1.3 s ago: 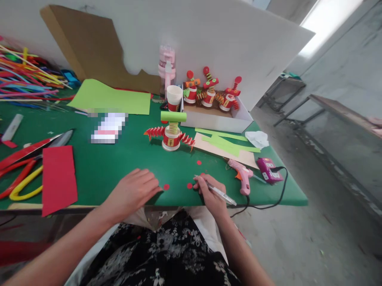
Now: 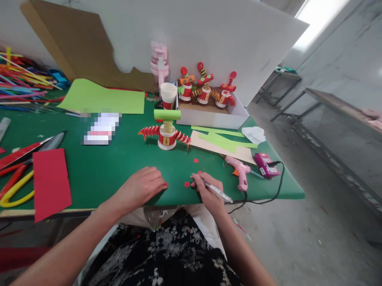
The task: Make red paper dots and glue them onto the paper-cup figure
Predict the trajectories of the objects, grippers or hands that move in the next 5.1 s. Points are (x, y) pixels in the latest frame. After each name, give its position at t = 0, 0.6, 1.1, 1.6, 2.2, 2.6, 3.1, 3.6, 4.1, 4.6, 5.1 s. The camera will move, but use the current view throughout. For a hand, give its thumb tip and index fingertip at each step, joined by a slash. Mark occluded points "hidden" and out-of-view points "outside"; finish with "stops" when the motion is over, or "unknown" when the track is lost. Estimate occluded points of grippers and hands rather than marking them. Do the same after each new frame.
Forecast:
clear pen: (214, 189) (213, 189) (221, 186) (213, 187) stops
left hand: (167, 185)/(160, 189) (164, 184)/(165, 187) (171, 203)/(179, 198) (186, 203)/(188, 186) stops
right hand: (196, 175)/(189, 180) (194, 175)/(189, 181) (202, 172)/(201, 173) (195, 175)/(200, 180) (196, 178)/(201, 187) stops

